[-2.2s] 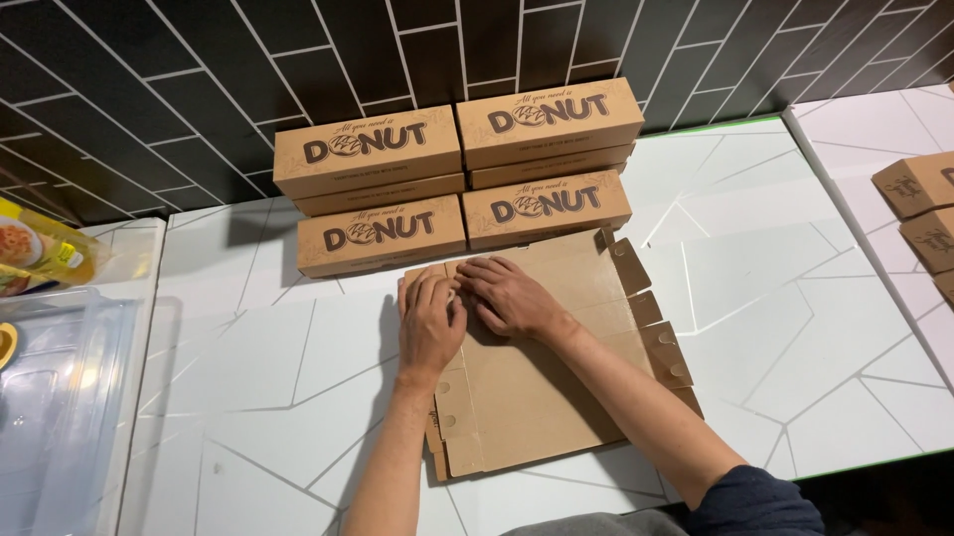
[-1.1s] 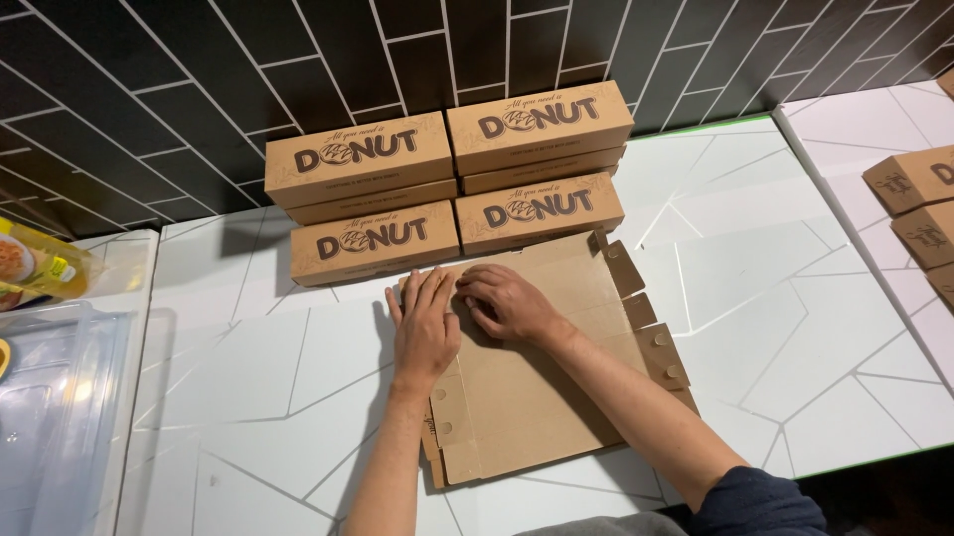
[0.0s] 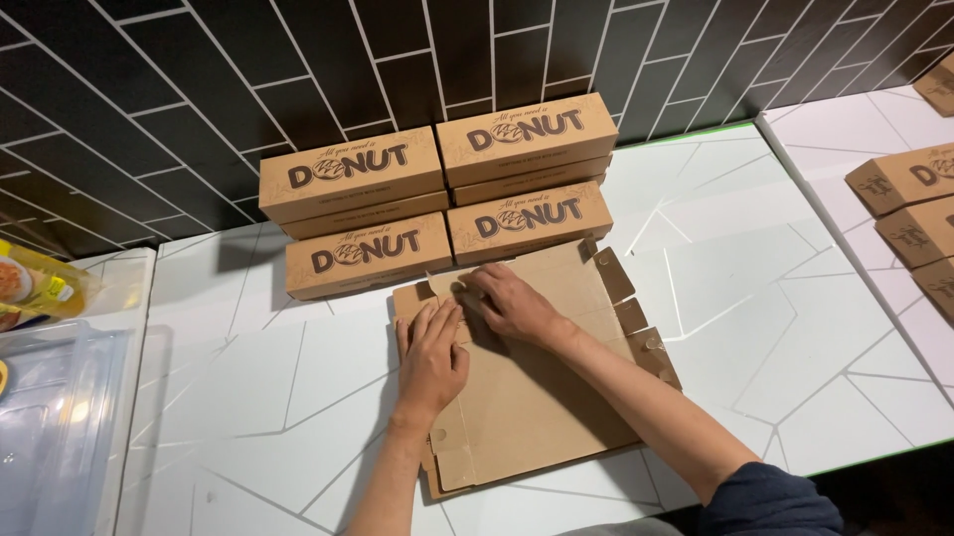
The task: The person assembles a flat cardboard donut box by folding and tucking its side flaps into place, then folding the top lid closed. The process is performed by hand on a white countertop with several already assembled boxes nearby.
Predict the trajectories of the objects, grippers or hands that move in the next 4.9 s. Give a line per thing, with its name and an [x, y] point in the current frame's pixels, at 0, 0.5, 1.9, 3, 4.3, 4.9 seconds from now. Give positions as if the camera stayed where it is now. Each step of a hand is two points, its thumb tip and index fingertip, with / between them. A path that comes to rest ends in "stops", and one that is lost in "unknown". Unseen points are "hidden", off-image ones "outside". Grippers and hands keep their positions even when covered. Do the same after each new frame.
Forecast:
brown cardboard donut box: [534, 362] [528, 357] [528, 356] [536, 361] [526, 302] [527, 303]
left hand: [453, 347]/[460, 308] [440, 341]/[453, 321] [442, 337]/[449, 299] [439, 280]/[437, 275] [457, 352]/[447, 317] [460, 350]/[458, 338]
right hand: [480, 302]/[462, 283] [479, 342]/[469, 332] [472, 338]/[469, 331] [482, 344]/[478, 323] [468, 341]/[443, 306] [471, 340]/[446, 308]

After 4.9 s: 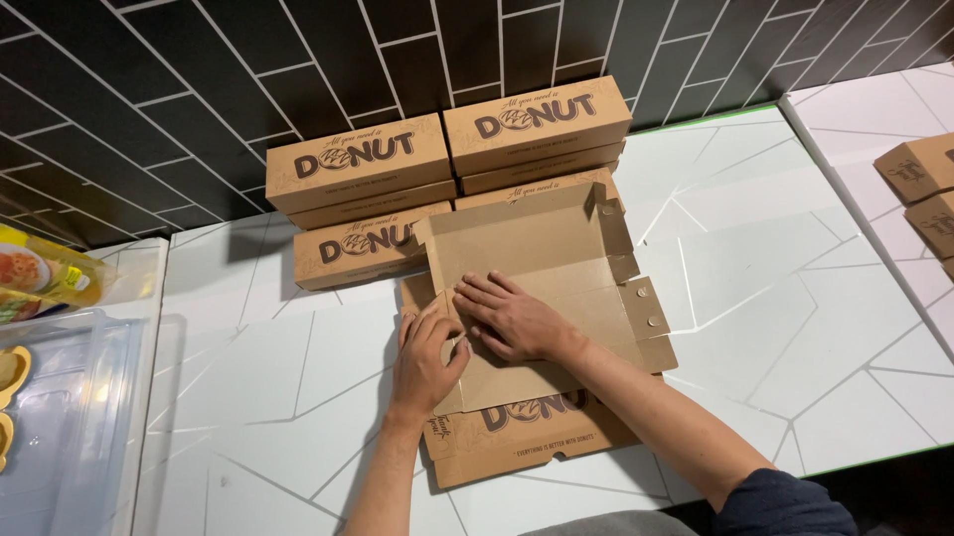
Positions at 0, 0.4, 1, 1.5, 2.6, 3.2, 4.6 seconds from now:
brown cardboard donut box: [534, 296] [534, 297] [536, 299] [536, 299] [534, 301] [523, 268] [526, 276]
left hand: [466, 344]/[464, 332] [464, 345]/[462, 326] [466, 348]/[466, 333] [467, 344]/[466, 328] [451, 337]/[432, 330] [453, 321]/[451, 302] [443, 338]/[456, 343]
right hand: [477, 334]/[451, 302] [475, 333]/[454, 302] [476, 331]/[453, 304] [479, 330]/[457, 301] [481, 321]/[477, 302] [490, 334]/[470, 295] [484, 350]/[458, 324]

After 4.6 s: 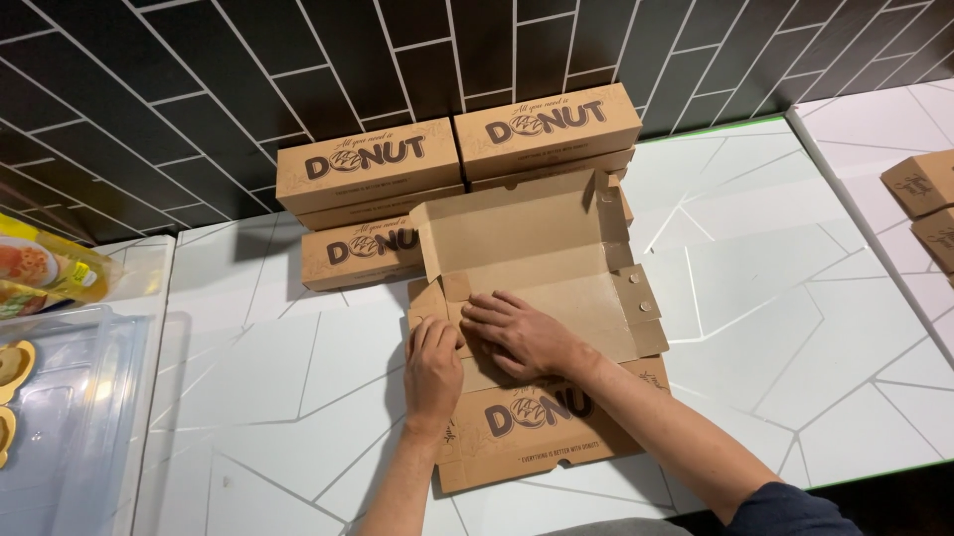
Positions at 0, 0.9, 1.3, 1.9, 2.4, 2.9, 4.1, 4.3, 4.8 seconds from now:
brown cardboard donut box: [531, 280] [530, 279] [544, 266] [544, 248] stops
left hand: [446, 341]/[459, 346] [443, 341]/[457, 345] [444, 340]/[439, 333] [486, 345]/[478, 327] [476, 342]/[471, 330] [464, 352]/[467, 344] [468, 352]/[474, 333] [472, 356]/[472, 350] [468, 351]/[467, 340]
right hand: [487, 353]/[462, 327] [476, 378]/[473, 352] [480, 350]/[477, 309] [488, 312]/[472, 292] [489, 338]/[467, 305] [484, 351]/[472, 322] [488, 365]/[487, 357] [487, 341]/[478, 317] [497, 344]/[508, 347]

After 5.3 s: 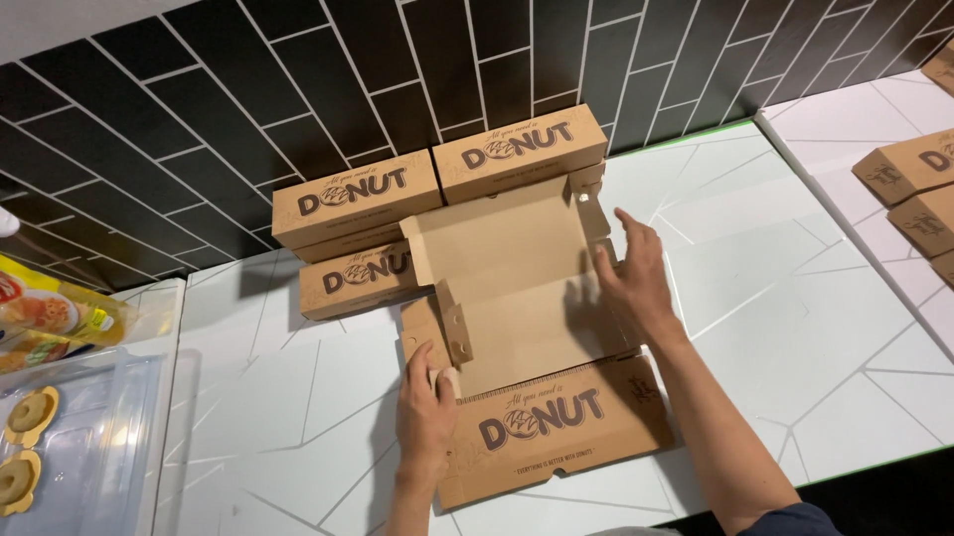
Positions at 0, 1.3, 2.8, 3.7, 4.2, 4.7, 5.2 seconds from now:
brown cardboard donut box: [519, 287] [495, 344] [484, 341] stops
left hand: [439, 376]/[430, 345] [529, 253]/[540, 236] [549, 266]/[539, 257] [546, 266]/[539, 263] [549, 269]/[540, 264] [549, 268]/[544, 269] [559, 270]/[551, 270]
right hand: [598, 251]/[615, 212] [572, 249]/[566, 247] [562, 260]/[558, 252] [560, 266]/[557, 254] [564, 261]/[560, 256] [561, 262]/[558, 261] [562, 261]/[563, 264]

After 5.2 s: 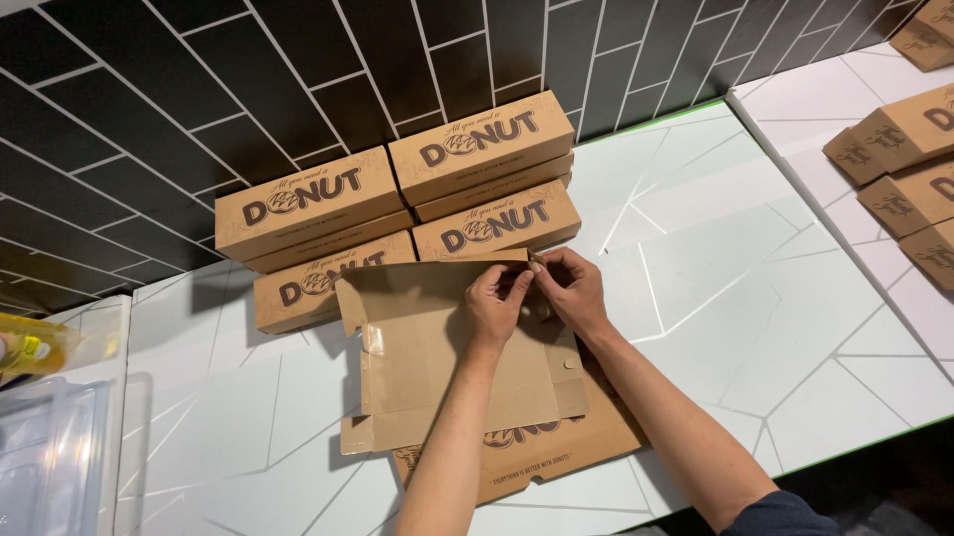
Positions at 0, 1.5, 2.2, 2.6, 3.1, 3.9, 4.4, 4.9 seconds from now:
brown cardboard donut box: [458, 353] [457, 351] [451, 336] [438, 320] [444, 308] [425, 292] [417, 295] [421, 300]
left hand: [531, 271]/[523, 270] [529, 281]/[525, 252] [525, 295]/[514, 276] [501, 272]/[484, 245] [526, 290]/[523, 289] [496, 271]/[489, 254] [478, 271]/[449, 251] [505, 277]/[467, 252]
right hand: [534, 262]/[535, 265] [533, 265]/[528, 247] [539, 255]/[533, 244] [538, 285]/[531, 291] [534, 262]/[535, 262] [522, 265]/[525, 255] [504, 278]/[502, 253] [510, 275]/[505, 254]

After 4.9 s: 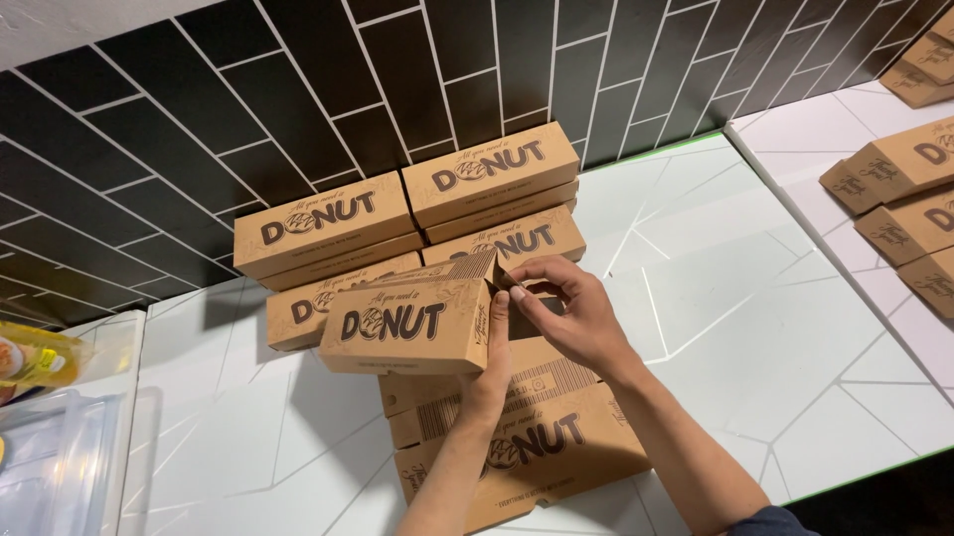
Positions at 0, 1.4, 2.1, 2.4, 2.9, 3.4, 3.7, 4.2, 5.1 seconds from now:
brown cardboard donut box: [426, 317] [422, 308] [428, 308] [425, 310] [420, 313] [418, 321] [422, 310] [439, 297] [437, 300]
left hand: [507, 296]/[471, 271] [507, 296]/[491, 268] [498, 291]/[487, 272] [501, 293]/[487, 278] [498, 296]/[484, 278] [513, 310]/[475, 275] [499, 304]/[463, 273] [588, 361]/[548, 285] [552, 331]/[554, 306]
right hand: [512, 293]/[508, 274] [526, 301]/[515, 273] [526, 310]/[515, 279] [526, 307]/[513, 277] [524, 301]/[514, 273] [518, 317]/[508, 281] [513, 335]/[518, 253] [548, 291]/[538, 255] [547, 270]/[542, 271]

